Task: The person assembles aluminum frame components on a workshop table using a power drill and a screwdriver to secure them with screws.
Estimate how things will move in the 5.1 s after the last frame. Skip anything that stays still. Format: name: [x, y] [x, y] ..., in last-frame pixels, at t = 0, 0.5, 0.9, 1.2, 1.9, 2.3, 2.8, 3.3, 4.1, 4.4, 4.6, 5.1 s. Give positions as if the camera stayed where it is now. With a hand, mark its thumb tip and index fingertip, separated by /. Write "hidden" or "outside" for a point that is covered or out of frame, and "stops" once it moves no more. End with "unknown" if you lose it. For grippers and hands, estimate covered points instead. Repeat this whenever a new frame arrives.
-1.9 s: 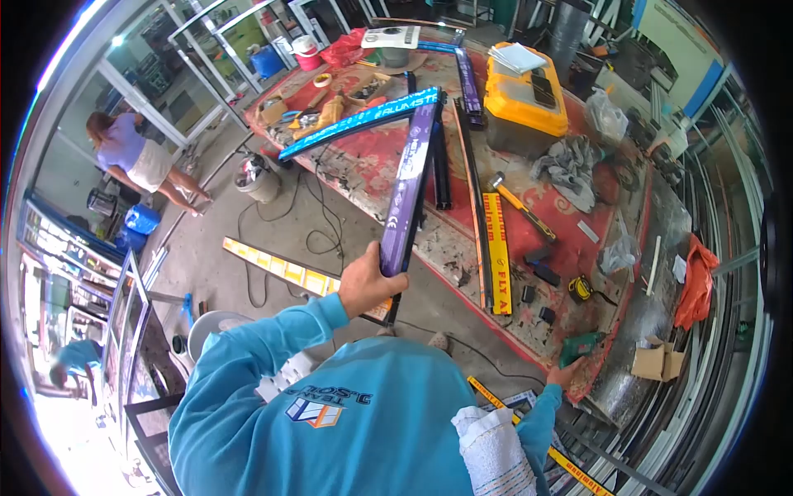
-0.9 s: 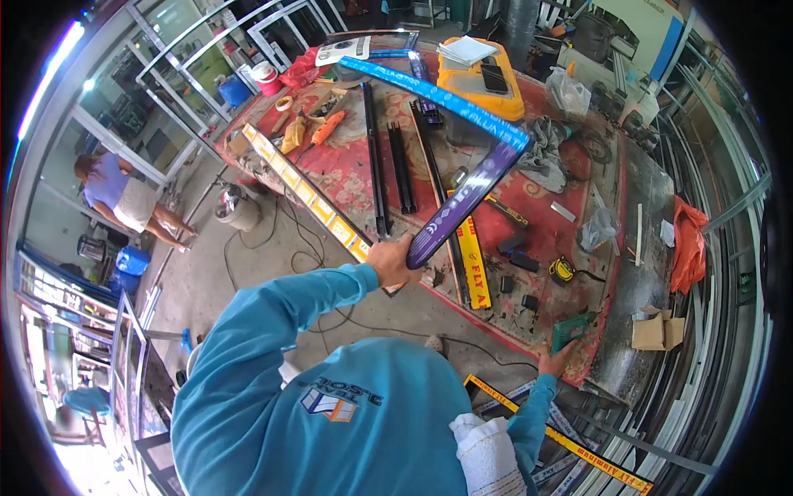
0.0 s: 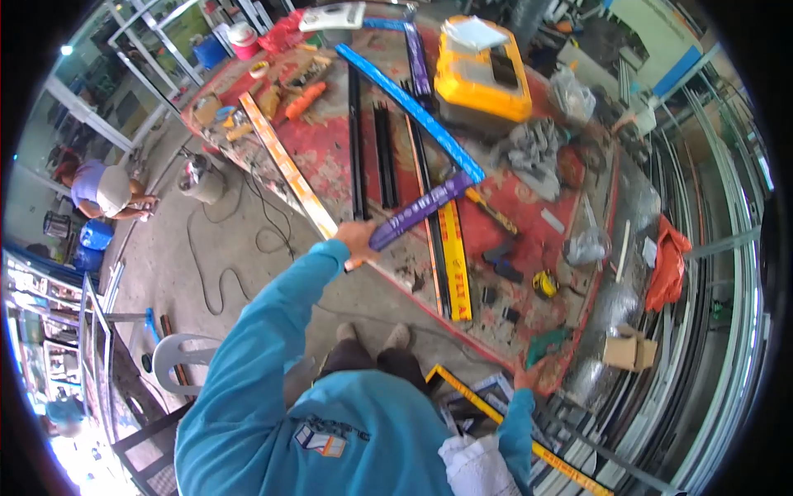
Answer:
three-sided aluminum frame with blue, purple and orange film: [419, 211] [423, 208] [400, 219] [394, 219] [434, 202] [442, 204] stops
left hand: [378, 257]/[371, 233] [376, 257]/[375, 228] [329, 220]/[317, 210] [315, 262]/[327, 269] [236, 383]/[240, 387] [241, 396]/[248, 398] [255, 416]/[262, 416] [209, 336]/[214, 338] [161, 178]/[164, 180] [170, 97]/[174, 98] [192, 47]/[197, 44] [294, 14]/[292, 11]
right hand: [520, 357]/[551, 354] [528, 357]/[556, 352] [510, 347]/[543, 341] [358, 263]/[365, 267] [406, 247]/[412, 253] [308, 259]/[317, 240] [54, 255]/[48, 251] [52, 161]/[53, 163] [83, 73]/[84, 72] [94, 59]/[95, 57] [111, 49]/[113, 45] outside

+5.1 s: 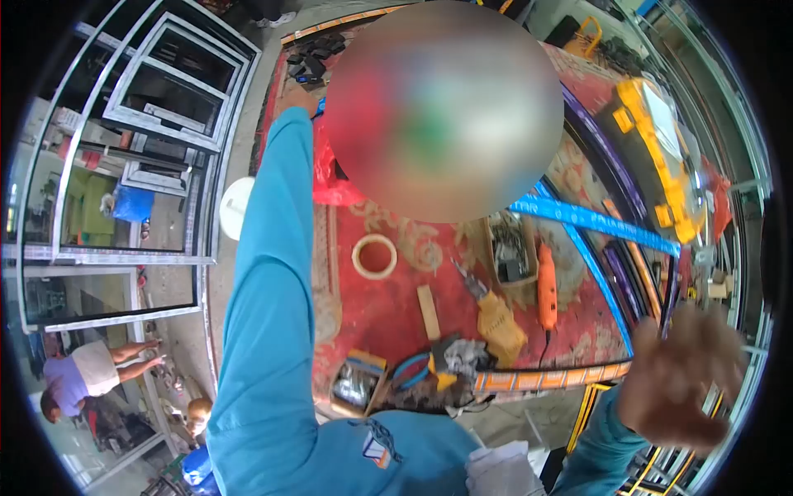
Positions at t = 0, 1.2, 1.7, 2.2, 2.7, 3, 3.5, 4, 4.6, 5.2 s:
three-sided aluminum frame with blue, purple and orange film: [673, 288] [673, 288] [673, 288] [673, 288] [673, 288] [669, 303] [666, 305] [663, 308] [669, 314] [671, 323]
screwdriver with black and yellow handle: hidden [316, 0] outside outside [667, 376] [675, 346] [681, 330] [655, 401] [651, 404] [649, 402]
left hand: [310, 93]/[292, 89] [294, 50]/[304, 20] outside/[569, 493] [618, 443]/[618, 432] [664, 290]/[655, 284] [665, 245]/[657, 252] [661, 249]/[658, 255] [660, 356]/[647, 353] [661, 337]/[649, 337] [664, 340]/[654, 341]
right hand: [701, 423]/[698, 380] [521, 478]/[517, 455] outside/[576, 489] outside/[576, 495] [661, 375]/[659, 374] [672, 348]/[670, 347] [678, 332]/[675, 330] [656, 411]/[654, 406] [646, 415]/[648, 406] [643, 414]/[646, 404]

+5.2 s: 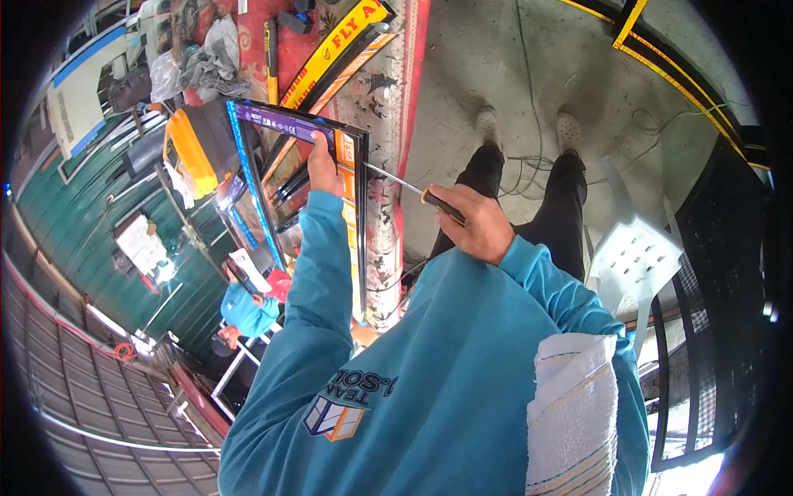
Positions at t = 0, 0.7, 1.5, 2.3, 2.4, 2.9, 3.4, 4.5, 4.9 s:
screwdriver with black and yellow handle: [421, 192] [417, 180] [410, 179] [405, 179] [404, 176] stops
left hand: [314, 131]/[334, 129] [319, 136]/[335, 130] [317, 139]/[335, 133] [312, 141]/[337, 135] [315, 141]/[340, 135] [303, 108]/[318, 109] [312, 117]/[315, 121] stops
right hand: [444, 219]/[435, 189] [440, 206]/[428, 180] [432, 199]/[420, 178] [422, 197]/[410, 173] [421, 190]/[411, 164] [424, 188]/[414, 163] [427, 177]/[417, 187] [427, 173]/[419, 173] [424, 169]/[418, 186]

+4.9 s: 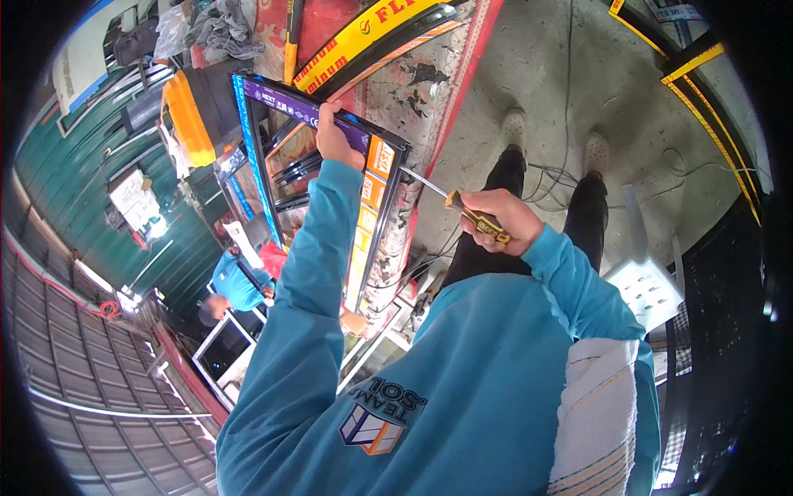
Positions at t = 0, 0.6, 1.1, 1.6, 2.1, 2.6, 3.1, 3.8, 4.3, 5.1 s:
three-sided aluminum frame with blue, purple and orange film: [304, 110] [304, 109] [304, 111] [302, 114] [303, 115] [303, 123] stops
screwdriver with black and yellow handle: [449, 197] [447, 198] [448, 194] [446, 196] [443, 201] [440, 207] [436, 208] [444, 212] [437, 202] [459, 234]
left hand: [336, 102]/[339, 108] [338, 103]/[339, 110] [336, 104]/[339, 106] [337, 104]/[340, 110] [337, 105]/[340, 108] [335, 114]/[339, 118] [334, 116]/[339, 124] [343, 120]/[350, 128] [339, 123]/[343, 128] [324, 118]/[342, 123]
right hand: [468, 197]/[455, 211] [466, 208]/[456, 204] [465, 206]/[450, 201] [457, 212]/[454, 185] [461, 208]/[447, 204] [455, 224]/[451, 200] [461, 210]/[444, 218] [464, 233]/[459, 208] [465, 222]/[452, 210] [488, 243]/[480, 251]

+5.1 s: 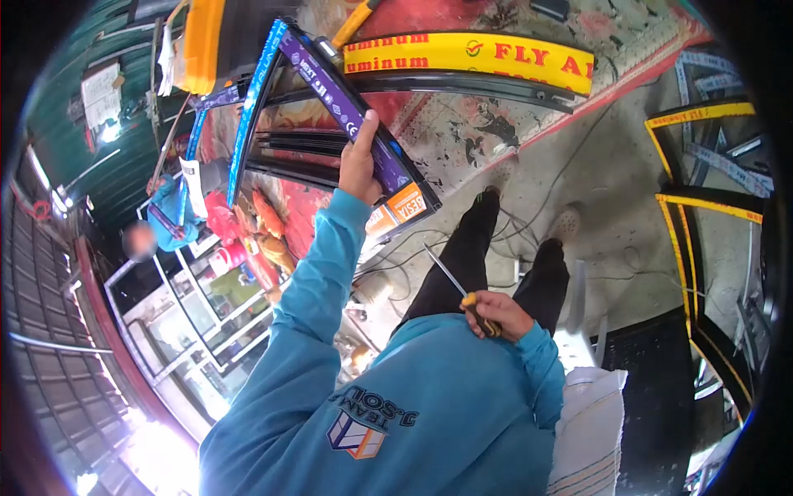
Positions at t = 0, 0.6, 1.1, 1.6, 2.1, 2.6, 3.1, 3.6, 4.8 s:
three-sided aluminum frame with blue, purple and orange film: [344, 109] [351, 107] [335, 106] [257, 133] [287, 110] [246, 151] [316, 156] [264, 350] [460, 241]
screwdriver with black and yellow handle: [465, 295] [431, 206] [415, 198] [260, 228] [244, 228] [236, 227] [236, 227] hidden hidden
left hand: [372, 114]/[385, 127] [347, 123]/[372, 126] [335, 172]/[332, 162] [258, 214]/[274, 208] [242, 236]/[244, 238] [261, 266]/[260, 279] [278, 285]/[275, 314] [191, 417]/[190, 430] [379, 265]/[373, 265]
right hand: [479, 304]/[465, 306] [407, 223]/[418, 212] [421, 214]/[438, 203] [286, 205]/[271, 173] [302, 115]/[278, 89] [236, 135]/[217, 120] [236, 135]/[221, 126] [96, 285]/[64, 235] [503, 204]/[519, 190]

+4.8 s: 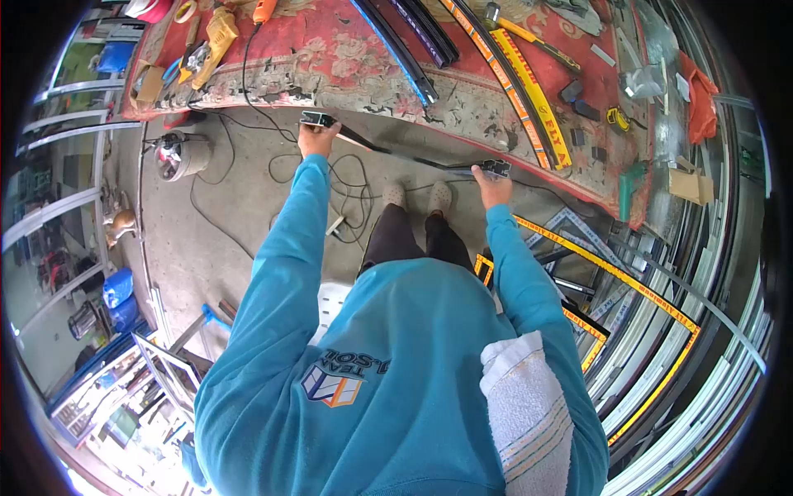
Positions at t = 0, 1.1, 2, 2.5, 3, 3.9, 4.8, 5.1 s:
three-sided aluminum frame with blue, purple and orange film: [415, 160] [412, 138] [442, 135] [457, 155] [441, 153] [437, 150] [426, 156] [424, 155]
small black plastic frame insert: [577, 135] [577, 135] [579, 133] [570, 154] [519, 152] [515, 149] [497, 153] [497, 153]
left hand: [340, 121]/[323, 117] [341, 126]/[316, 116] [455, 192]/[442, 189] [513, 153]/[506, 141] [518, 162]/[520, 143] [485, 155]/[477, 136] [491, 164]/[489, 145] [498, 163]/[491, 145]
right hand: [473, 166]/[484, 169] [488, 206]/[500, 200] [577, 141]/[581, 126] [579, 155]/[564, 145] [532, 149]/[522, 145] [522, 156]/[518, 135] [507, 161]/[502, 147] [509, 162]/[503, 148]

